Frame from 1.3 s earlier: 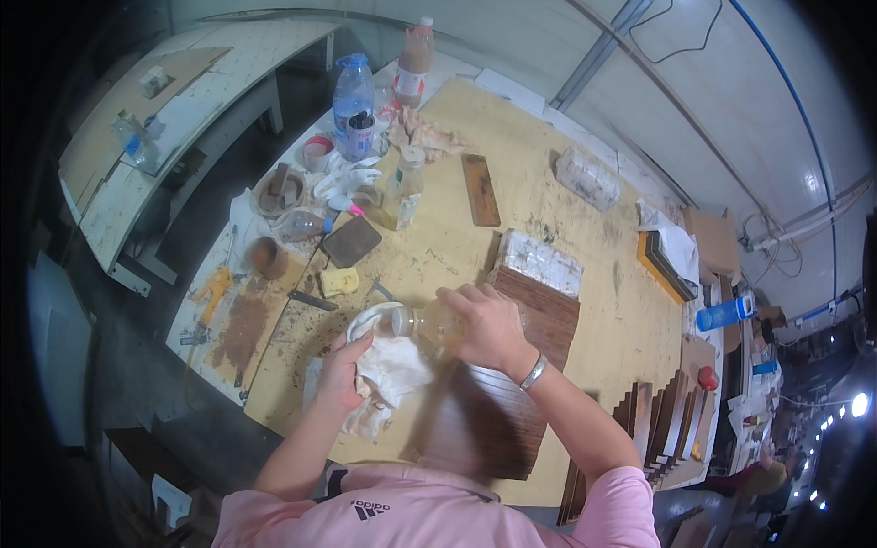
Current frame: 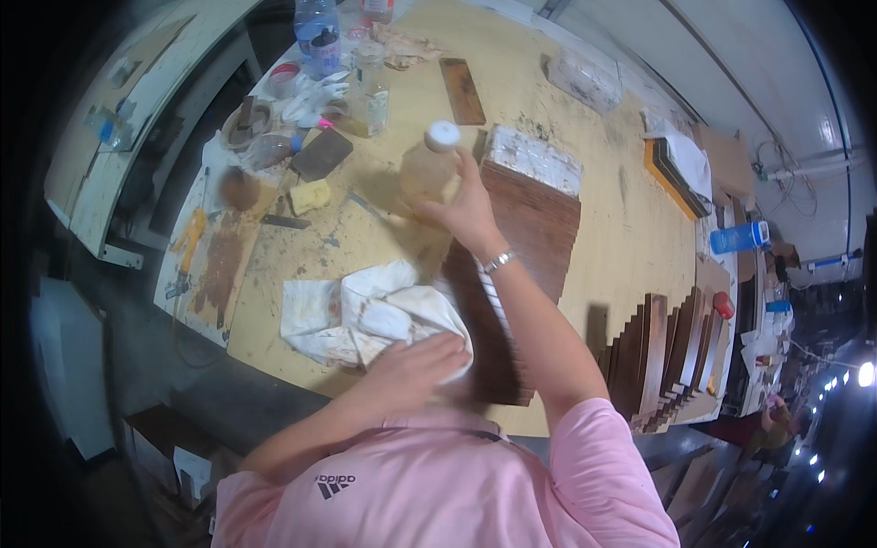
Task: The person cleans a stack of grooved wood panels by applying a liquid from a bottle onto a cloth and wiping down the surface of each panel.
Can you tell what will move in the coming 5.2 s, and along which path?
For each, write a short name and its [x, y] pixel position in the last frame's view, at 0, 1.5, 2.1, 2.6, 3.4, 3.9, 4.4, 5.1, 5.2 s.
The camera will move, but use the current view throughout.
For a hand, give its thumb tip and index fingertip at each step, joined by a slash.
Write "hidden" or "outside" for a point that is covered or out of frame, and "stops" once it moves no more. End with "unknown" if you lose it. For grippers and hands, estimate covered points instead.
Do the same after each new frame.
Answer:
stained white cloth: [373, 318] [356, 328] [362, 328] [367, 325] [361, 322] [399, 347] [391, 329] [418, 327] [414, 324]
left hand: [423, 373]/[453, 346] [364, 372]/[349, 344] [408, 339]/[413, 331] [405, 350]/[410, 340] [368, 343]/[376, 332] [444, 377]/[456, 364] [416, 376]/[446, 366] [437, 390]/[470, 385] [410, 378]/[441, 375]
right hand: [424, 209]/[459, 156] [472, 393]/[486, 337] [475, 394]/[487, 339] [473, 392]/[485, 337] [475, 393]/[486, 338] [477, 391]/[487, 338] [479, 395]/[498, 341] stops

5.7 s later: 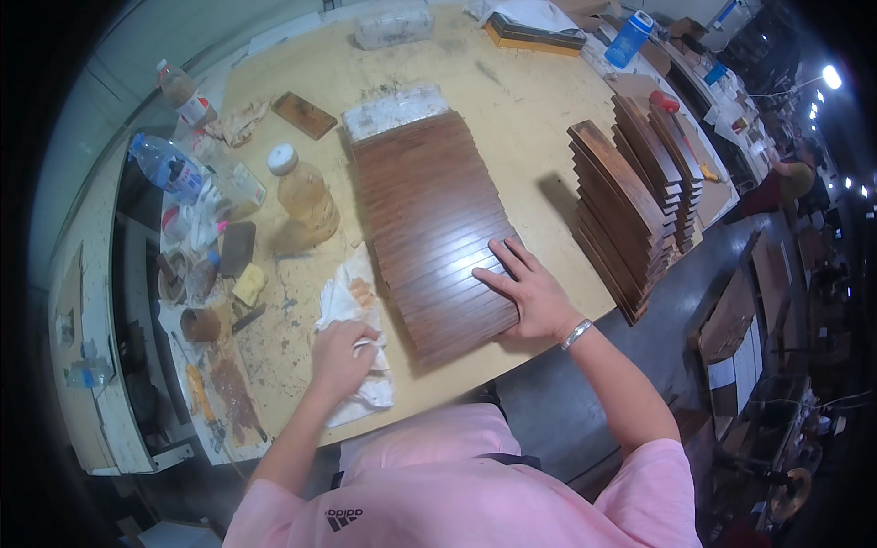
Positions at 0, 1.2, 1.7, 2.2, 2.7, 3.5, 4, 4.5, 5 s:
stained white cloth: [352, 326] [362, 329] [349, 326] [326, 276] [421, 253] [346, 294] [353, 322] [348, 337] [339, 316]
left hand: [378, 345]/[374, 346] [402, 326]/[397, 340] [355, 355]/[365, 329] [328, 287]/[330, 265] [417, 304]/[440, 276] [291, 293]/[316, 286] [325, 326]/[326, 320] [292, 342]/[296, 318] [282, 312]/[283, 291]

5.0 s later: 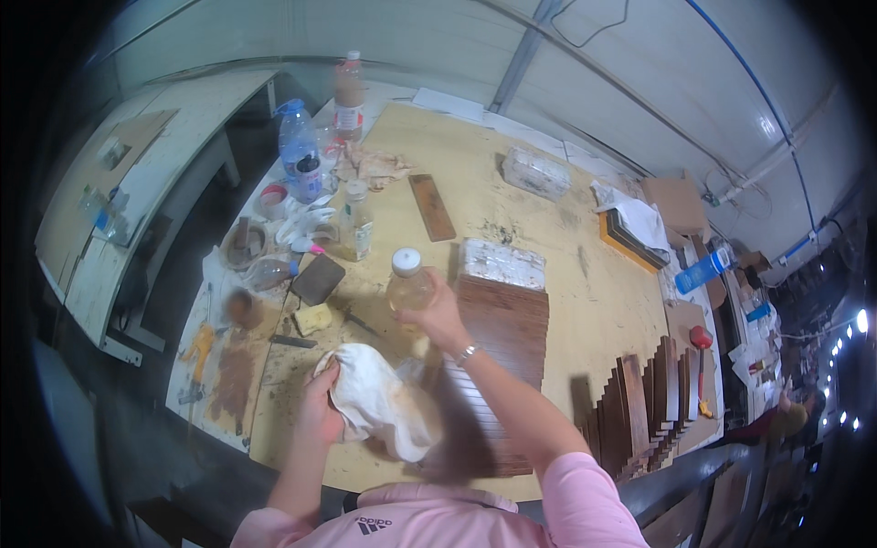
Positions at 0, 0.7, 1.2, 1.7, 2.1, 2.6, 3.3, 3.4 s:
stained white cloth: [381, 400] [372, 392] [365, 390] [364, 372] [379, 371] [384, 375] [394, 367] [397, 371]
white-capped bottle of amber liquid: [410, 293] [454, 331] [414, 323] [431, 303] stops
left hand: [338, 367]/[346, 351] [345, 359]/[360, 341] [315, 355]/[330, 342] [417, 388]/[434, 364] [419, 401]/[444, 385] [419, 405]/[435, 393] [436, 395]/[459, 373] [434, 402]/[456, 381]
right hand: [397, 313]/[415, 272] [449, 340]/[436, 321] [425, 330]/[422, 300] [455, 335]/[479, 293] [501, 377]/[526, 346] [499, 375]/[524, 344] [517, 385]/[534, 365] [517, 385]/[534, 365]

